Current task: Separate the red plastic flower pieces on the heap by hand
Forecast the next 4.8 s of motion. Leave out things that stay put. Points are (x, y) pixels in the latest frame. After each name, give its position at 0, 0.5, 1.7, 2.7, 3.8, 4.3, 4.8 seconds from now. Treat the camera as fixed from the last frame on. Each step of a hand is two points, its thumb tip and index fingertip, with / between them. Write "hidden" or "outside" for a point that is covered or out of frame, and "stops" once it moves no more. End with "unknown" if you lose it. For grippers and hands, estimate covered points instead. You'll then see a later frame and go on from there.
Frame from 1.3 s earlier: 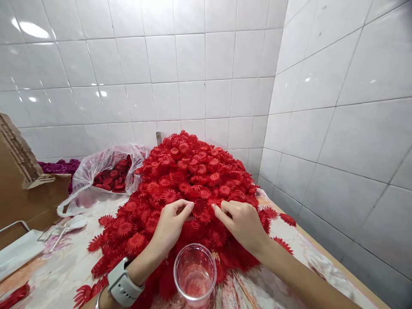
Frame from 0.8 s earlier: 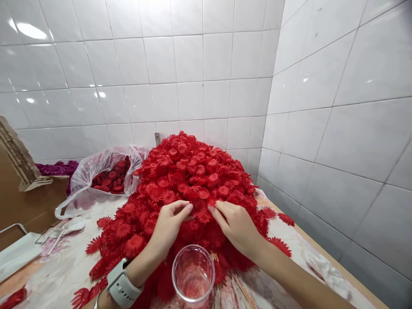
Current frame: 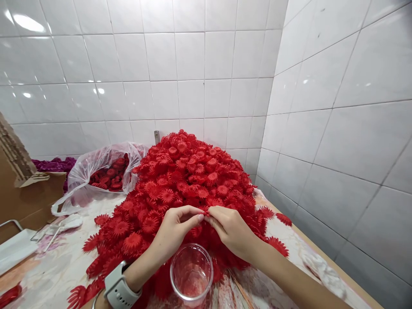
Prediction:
stack of red plastic flower pieces: (205, 213) (203, 213) (207, 222) (204, 207) (206, 211) (222, 193) (203, 211)
left hand: (206, 217)/(209, 216) (202, 213)/(205, 218) (180, 195)/(181, 199) (201, 212)/(200, 216) (198, 208)/(196, 217) (183, 196)/(182, 197) (200, 216)/(204, 196)
right hand: (208, 215)/(214, 229) (206, 215)/(223, 229) (210, 224)/(212, 241) (206, 213)/(214, 223) (203, 216)/(229, 229) (218, 191)/(236, 218) (204, 216)/(207, 226)

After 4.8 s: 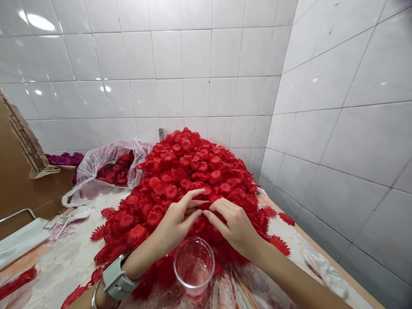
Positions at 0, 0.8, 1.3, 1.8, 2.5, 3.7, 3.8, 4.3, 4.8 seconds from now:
left hand: (203, 211)/(207, 192) (207, 210)/(212, 206) (206, 207)/(207, 204) (209, 211)/(212, 214) (205, 207)/(207, 214) (208, 218)/(212, 216) (207, 215)/(212, 216) (210, 215)/(210, 223) (204, 212)/(201, 219)
right hand: (207, 211)/(209, 222) (208, 208)/(216, 220) (208, 209)/(218, 226) (208, 208)/(214, 221) (209, 206)/(216, 220) (209, 214)/(215, 230) (208, 212)/(218, 230) (208, 213)/(213, 238) (212, 206)/(221, 228)

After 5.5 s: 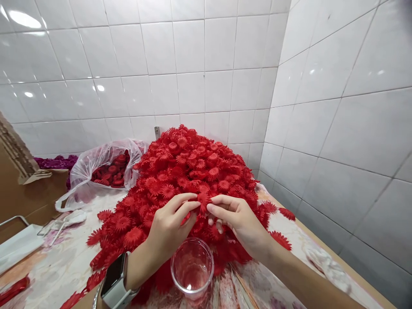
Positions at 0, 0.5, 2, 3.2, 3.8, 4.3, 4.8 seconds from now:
stack of red plastic flower pieces: (204, 202) (210, 206) (207, 207) (215, 197) (207, 202) (206, 206) (207, 208)
left hand: (195, 211)/(202, 207) (206, 215)/(209, 208) (206, 214)/(207, 213) (181, 189)/(178, 191) (200, 212)/(205, 209) (205, 213)/(206, 206) (203, 210)/(206, 210)
right hand: (207, 206)/(206, 208) (209, 212)/(211, 216) (207, 213)/(210, 216) (218, 198)/(224, 190) (210, 203)/(207, 205) (207, 211)/(205, 211) (209, 212)/(212, 215)

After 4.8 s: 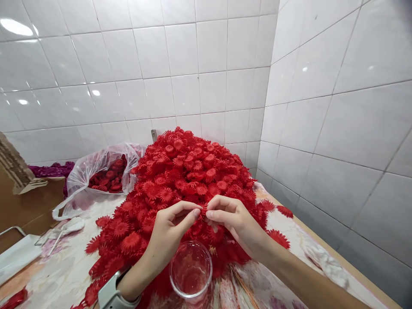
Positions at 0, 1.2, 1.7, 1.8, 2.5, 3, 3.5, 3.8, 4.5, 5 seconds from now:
stack of red plastic flower pieces: (204, 210) (212, 198) (211, 198) (211, 200) (203, 209) stops
single red plastic flower piece: hidden (179, 192) (181, 198) (183, 201) hidden hidden hidden hidden hidden hidden
left hand: (200, 212)/(203, 212) (173, 187)/(172, 191) (177, 190)/(178, 189) (189, 200)/(187, 193) (201, 209)/(202, 213) (198, 204)/(202, 202) (202, 220)/(198, 189) (206, 220)/(207, 195) (205, 215)/(206, 198) (200, 208)/(209, 203)
right hand: (206, 214)/(209, 218) (216, 196)/(220, 202) (215, 196)/(219, 201) (212, 199)/(217, 204) (208, 204)/(210, 211) (210, 203)/(209, 206) (200, 218)/(202, 215) (204, 209)/(205, 210) (204, 209)/(204, 212) (200, 213)/(204, 219)

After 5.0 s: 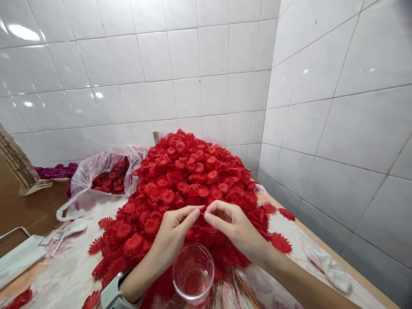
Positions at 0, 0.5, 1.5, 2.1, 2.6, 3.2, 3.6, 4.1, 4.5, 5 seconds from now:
stack of red plastic flower pieces: (203, 211) (204, 209) (214, 204) (205, 213) (200, 213) (202, 212) (204, 208) stops
left hand: (202, 210)/(211, 206) (205, 216)/(207, 210) (173, 193)/(173, 198) (208, 222)/(208, 211) (207, 217)/(196, 225) (209, 216)/(210, 230) (203, 214)/(204, 212) (203, 218)/(206, 219) (205, 219)/(209, 217) (201, 218)/(204, 217)
right hand: (203, 215)/(206, 222) (205, 213)/(208, 215) (215, 208)/(221, 214) (211, 212)/(211, 217) (208, 214)/(209, 217) (207, 220)/(211, 221) (209, 209)/(204, 217) (205, 211)/(204, 220) (207, 211)/(206, 221) (206, 215)/(206, 221)

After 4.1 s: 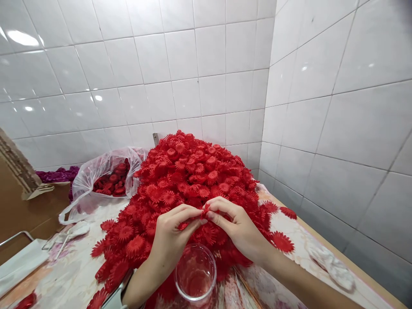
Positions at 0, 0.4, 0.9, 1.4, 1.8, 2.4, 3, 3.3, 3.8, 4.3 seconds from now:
stack of red plastic flower pieces: (205, 210) (207, 210) (205, 210) (206, 210) (207, 211) (206, 213) (205, 212) (205, 213) (223, 195) (223, 194)
left hand: (204, 219)/(207, 219) (206, 220)/(210, 217) (203, 218)/(205, 217) (205, 222)/(208, 221) (206, 218)/(207, 218) (205, 218)/(209, 217) (204, 215)/(207, 213) (203, 218)/(205, 220) (173, 192)/(174, 193) (181, 200)/(182, 198)
right hand: (206, 212)/(205, 221) (208, 212)/(208, 222) (207, 216)/(207, 222) (209, 215)/(212, 221) (213, 213)/(216, 218) (207, 220)/(209, 226) (208, 213)/(210, 220) (202, 219)/(205, 222) (227, 190)/(224, 194) (230, 192)/(222, 192)

